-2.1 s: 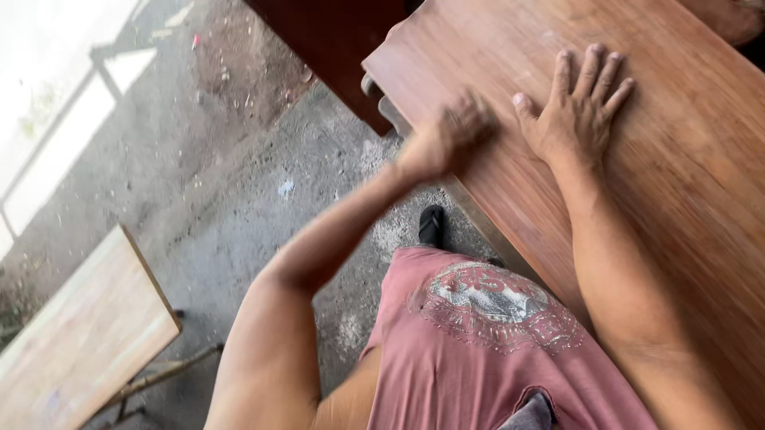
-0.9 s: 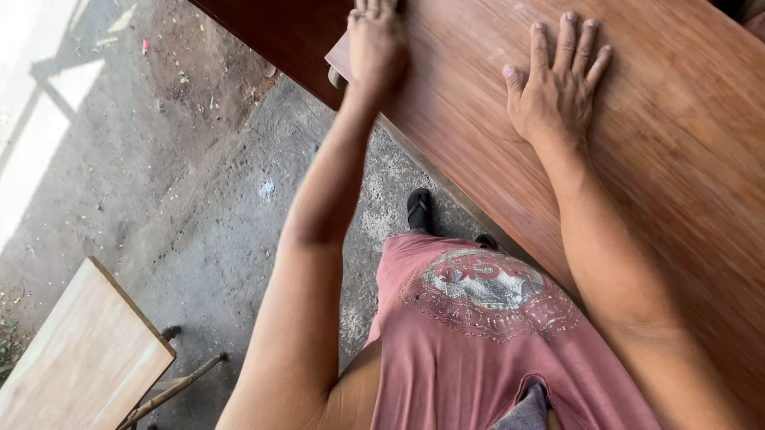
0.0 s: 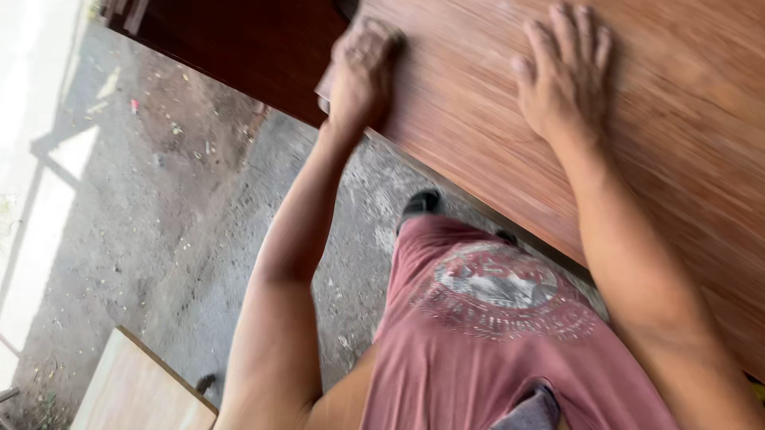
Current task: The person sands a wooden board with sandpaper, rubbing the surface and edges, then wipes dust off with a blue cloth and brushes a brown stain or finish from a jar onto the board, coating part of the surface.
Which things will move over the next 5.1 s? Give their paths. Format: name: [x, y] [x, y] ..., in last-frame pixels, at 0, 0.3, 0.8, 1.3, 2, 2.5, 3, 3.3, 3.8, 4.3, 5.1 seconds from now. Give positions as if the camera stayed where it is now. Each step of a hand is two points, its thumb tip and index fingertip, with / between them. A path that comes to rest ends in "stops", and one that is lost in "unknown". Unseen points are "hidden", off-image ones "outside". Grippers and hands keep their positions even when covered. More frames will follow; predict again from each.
folded black and yellow sandpaper: [380, 39] [400, 60] [448, 186] [500, 234] [507, 90] [422, 28] [430, 59] [421, 66] [386, 61] [384, 81] [391, 99]
left hand: [397, 63]/[400, 35] [385, 76]/[385, 73] [431, 188]/[439, 164] [491, 222]/[500, 214] [405, 44]/[392, 32] [402, 57]/[382, 42] [388, 74]/[368, 58] [379, 80]/[363, 64] [355, 88]/[351, 76] [352, 98]/[344, 83] [343, 103]/[338, 91]
right hand: [517, 64]/[535, 27] [502, 77]/[529, 40] [450, 189]/[467, 194] [513, 247]/[510, 236] [480, 117]/[485, 92] [444, 69]/[424, 44] [424, 76]/[407, 53] [418, 82]/[398, 63] [398, 93]/[382, 74] [388, 95]/[375, 78] [389, 116]/[373, 94]

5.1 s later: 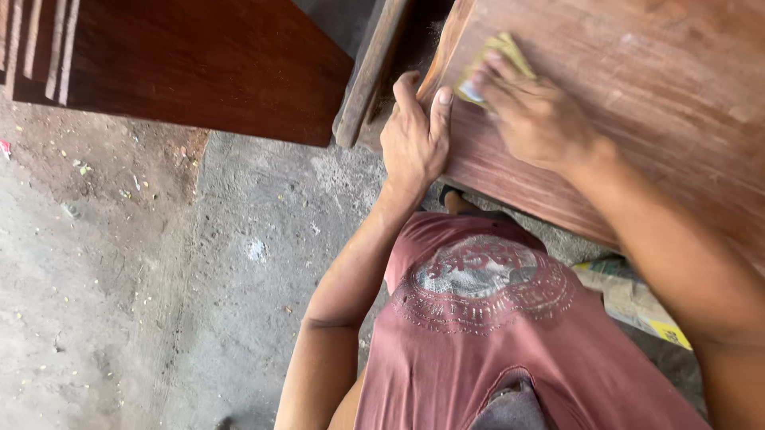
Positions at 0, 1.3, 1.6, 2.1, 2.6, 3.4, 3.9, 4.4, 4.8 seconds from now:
folded black and yellow sandpaper: [495, 69] [706, 186] [547, 95] [448, 35] [445, 30] [748, 321] outside hidden hidden
left hand: [446, 87]/[415, 72] [425, 95]/[399, 73] [435, 97]/[410, 77] [427, 91]/[416, 86] [420, 100]/[415, 82] [720, 173]/[743, 108] [684, 166]/[705, 107] [716, 160]/[752, 93] [705, 150]/[736, 91]
right hand: [490, 93]/[467, 68] [631, 184]/[650, 153] [526, 131]/[529, 112] [447, 79]/[443, 56] [436, 89]/[432, 65] [709, 296]/[708, 292] [745, 338]/[750, 327] [722, 303]/[740, 294] [752, 296]/outside

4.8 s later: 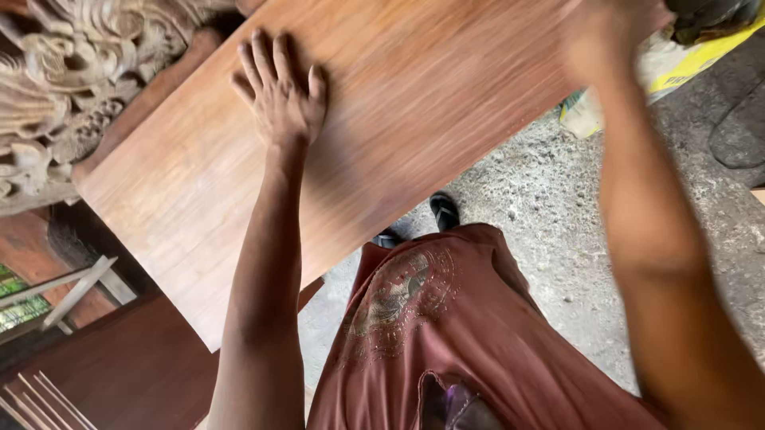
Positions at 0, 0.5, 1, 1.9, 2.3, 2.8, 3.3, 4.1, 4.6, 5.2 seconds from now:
folded black and yellow sandpaper: hidden hidden outside hidden hidden [476, 8] [402, 120] [428, 183] [505, 342] [475, 404]
left hand: [319, 61]/[275, 25] [317, 62]/[276, 26] [322, 72]/[280, 36] [323, 79]/[282, 45] [322, 78]/[281, 44] [322, 78]/[281, 44] [318, 74]/[279, 39] [393, 188]/[384, 132] [476, 287]/[510, 261] [445, 387]/[469, 363]
right hand: [513, 36]/[526, 1] [529, 3]/outside [524, 3]/outside outside outside [466, 53]/[463, 39] [405, 140]/[407, 103] [409, 207]/[414, 180] [479, 335]/[503, 325] [450, 399]/[473, 392]

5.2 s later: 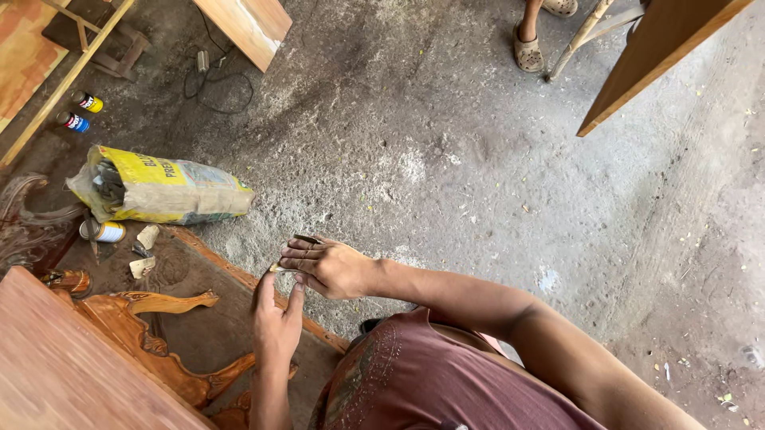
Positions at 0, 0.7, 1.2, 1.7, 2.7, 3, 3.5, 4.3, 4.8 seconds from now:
folded black and yellow sandpaper: [295, 253] [381, 212] [425, 180] [429, 172] [518, 154] [672, 73] [508, 162] [438, 202] [445, 200]
left hand: [299, 285]/[273, 269] [383, 245]/[365, 211] [423, 216]/[408, 176] [426, 207]/[411, 167] [434, 216]/[427, 181] [424, 225]/[417, 192] [438, 221]/[427, 185] [434, 219]/[422, 205] [429, 222]/[419, 214]
right hand: [299, 279]/[280, 261] [382, 240]/[368, 213] [419, 207]/[409, 178] [425, 198]/[416, 169] [538, 166]/[525, 151] [678, 70]/[759, 3] [509, 161]/[530, 102] [445, 207]/[430, 164] [446, 208]/[437, 161]

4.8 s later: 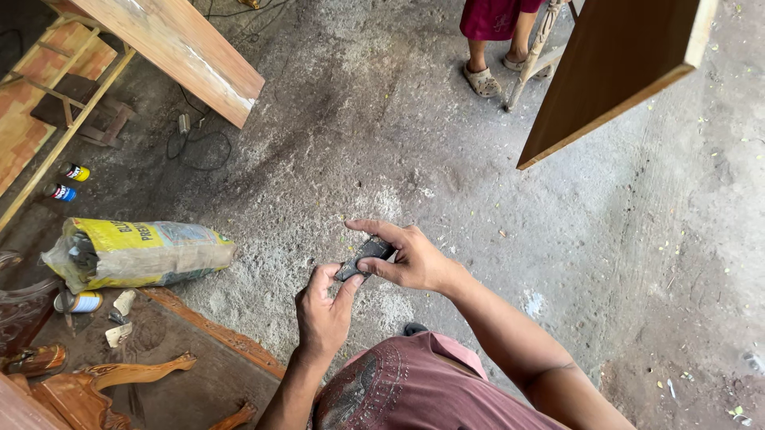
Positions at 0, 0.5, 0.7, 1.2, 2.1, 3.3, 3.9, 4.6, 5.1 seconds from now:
folded black and yellow sandpaper: [366, 257] [714, 105] [601, 154] [492, 185] [455, 204] [419, 225] [349, 278] [229, 350] [184, 371]
left hand: [357, 278]/[347, 271] [348, 274]/[341, 255] [354, 272]/[352, 257] [358, 269]/[357, 255] [368, 269]/[368, 256] [367, 279]/[363, 260] [350, 288]/[342, 266] [233, 355]/[228, 347] [185, 380]/[180, 374]
right hand: [362, 267]/[347, 223] [743, 103]/outside [627, 155]/[639, 150] [498, 181]/[505, 173] [457, 201]/[462, 192] [421, 222]/[427, 210] [352, 284]/[352, 268] [223, 370]/[218, 353] [176, 393]/[172, 374]

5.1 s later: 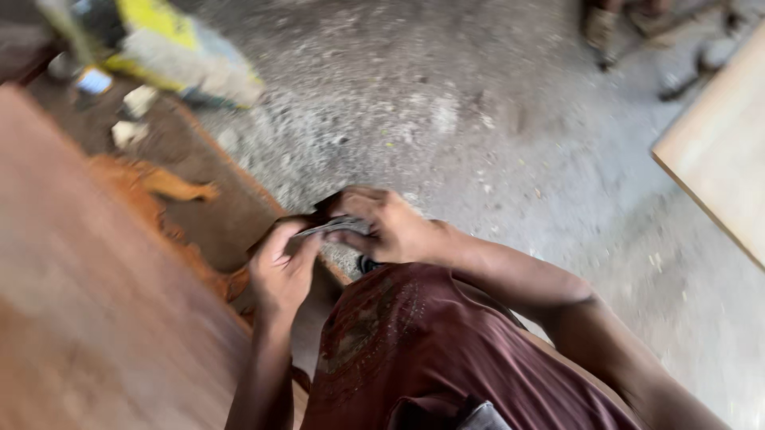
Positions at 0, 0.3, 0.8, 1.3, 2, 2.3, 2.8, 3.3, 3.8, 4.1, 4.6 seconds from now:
folded black and yellow sandpaper: [331, 223] [292, 199] [354, 185] [512, 176] [494, 154] [399, 193] [260, 372] [103, 333] [83, 362] outside outside
left hand: [318, 231]/[313, 223] [287, 212]/[273, 208] [347, 198]/[343, 189] [493, 180]/[490, 170] [476, 172]/[468, 165] [357, 251]/[344, 245] [115, 405]/outside [106, 416]/outside [111, 423]/outside outside outside
right hand: [334, 245]/[333, 223] [294, 213]/[284, 195] [361, 197]/[364, 178] [522, 186]/[524, 167] [501, 169]/[483, 156] [393, 215]/[373, 212] [277, 359]/[259, 370] [118, 325]/[103, 319] [52, 313]/[43, 305] [14, 257]/outside outside

